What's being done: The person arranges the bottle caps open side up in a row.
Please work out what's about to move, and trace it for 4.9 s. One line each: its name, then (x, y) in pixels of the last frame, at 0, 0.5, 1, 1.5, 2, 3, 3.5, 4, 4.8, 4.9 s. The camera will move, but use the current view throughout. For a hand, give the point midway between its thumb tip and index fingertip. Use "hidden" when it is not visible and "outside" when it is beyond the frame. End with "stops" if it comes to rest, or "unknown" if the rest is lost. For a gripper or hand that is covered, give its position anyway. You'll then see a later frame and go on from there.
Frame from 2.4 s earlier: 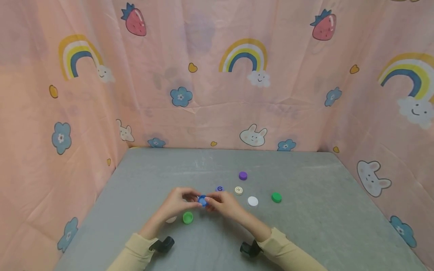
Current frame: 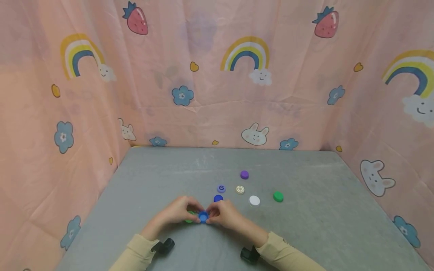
left hand: (209, 215) (208, 214) (213, 200) (220, 197) (223, 199) (224, 199) (224, 199) (224, 202) stops
right hand: (212, 216) (213, 217) (220, 206) (226, 199) (227, 200) (226, 200) (227, 200) (226, 202) stops

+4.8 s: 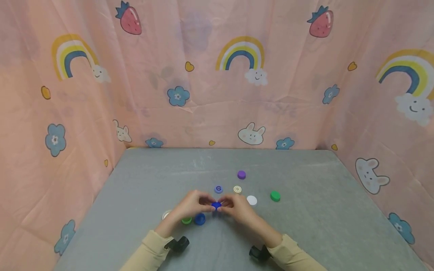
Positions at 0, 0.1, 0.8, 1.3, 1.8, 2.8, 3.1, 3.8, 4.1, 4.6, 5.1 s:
dark blue bottle cap: (216, 205) (216, 205) (219, 204) (218, 205) (216, 204) (216, 213) (215, 215) (215, 217) stops
left hand: (222, 205) (222, 205) (223, 203) (223, 202) (222, 203) (222, 212) (221, 214) (220, 216) (221, 217) (221, 204) (222, 186)
right hand: (224, 204) (224, 204) (227, 202) (226, 202) (225, 203) (224, 213) (224, 215) (223, 218) (223, 218) (226, 208) (229, 189)

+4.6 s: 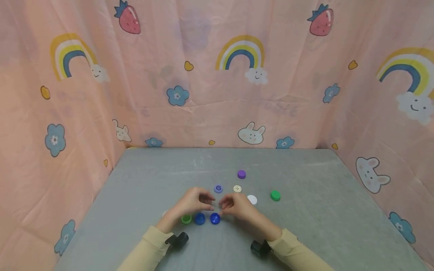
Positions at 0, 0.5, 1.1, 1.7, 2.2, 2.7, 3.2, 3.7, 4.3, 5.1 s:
translucent blue bottle cap with logo: (218, 189) (218, 189) (219, 188) (218, 189) (218, 188) (219, 186) (220, 190) (222, 196) (225, 199) (227, 203)
left hand: (221, 203) (222, 185) (222, 185) (222, 188) (222, 188) (223, 186) (224, 189) (225, 196) (228, 199) (231, 201)
right hand: (226, 208) (229, 188) (227, 184) (226, 188) (226, 188) (226, 186) (227, 190) (229, 196) (230, 199) (234, 202)

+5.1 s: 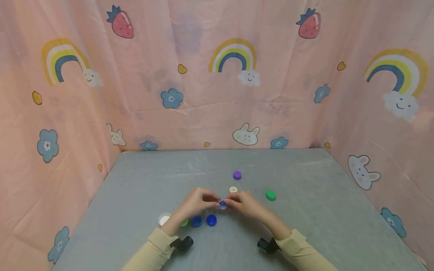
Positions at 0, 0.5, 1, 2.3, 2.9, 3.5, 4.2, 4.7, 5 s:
translucent blue bottle cap with logo: (223, 204) (223, 206) (221, 206) (225, 214) (225, 217) stops
left hand: (227, 201) (227, 204) (226, 204) (230, 214) (230, 217) (230, 218) (230, 214) (232, 197) (235, 189)
right hand: (230, 203) (231, 204) (229, 205) (234, 214) (234, 218) (234, 219) (236, 213) (242, 194) (244, 187)

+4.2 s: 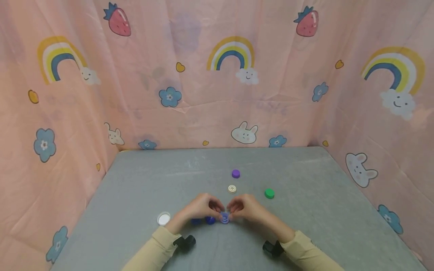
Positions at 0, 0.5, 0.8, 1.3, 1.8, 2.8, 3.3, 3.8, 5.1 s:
cream printed bottle cap: (232, 188) (232, 188) (232, 188) (232, 188) (232, 188) (233, 188) (233, 191) (235, 196) (241, 208)
left hand: (229, 213) (230, 195) (234, 188) (235, 186) (236, 189) (238, 188) (239, 191) (239, 196) (244, 208)
right hand: (235, 212) (241, 192) (243, 186) (242, 185) (239, 188) (240, 189) (240, 192) (241, 197) (246, 206)

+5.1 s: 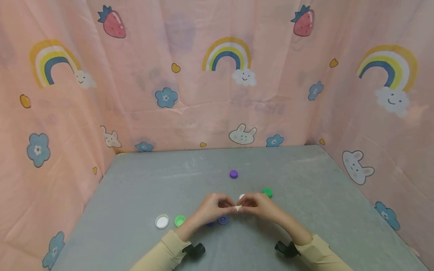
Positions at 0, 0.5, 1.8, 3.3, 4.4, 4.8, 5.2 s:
cream printed bottle cap: (239, 208) (238, 206) (236, 204) (238, 217) stops
left hand: (242, 208) (242, 207) (241, 204) (243, 217) (241, 211) (238, 194) (236, 180)
right hand: (244, 206) (246, 204) (243, 205) (245, 218) (246, 212) (245, 197) (244, 182)

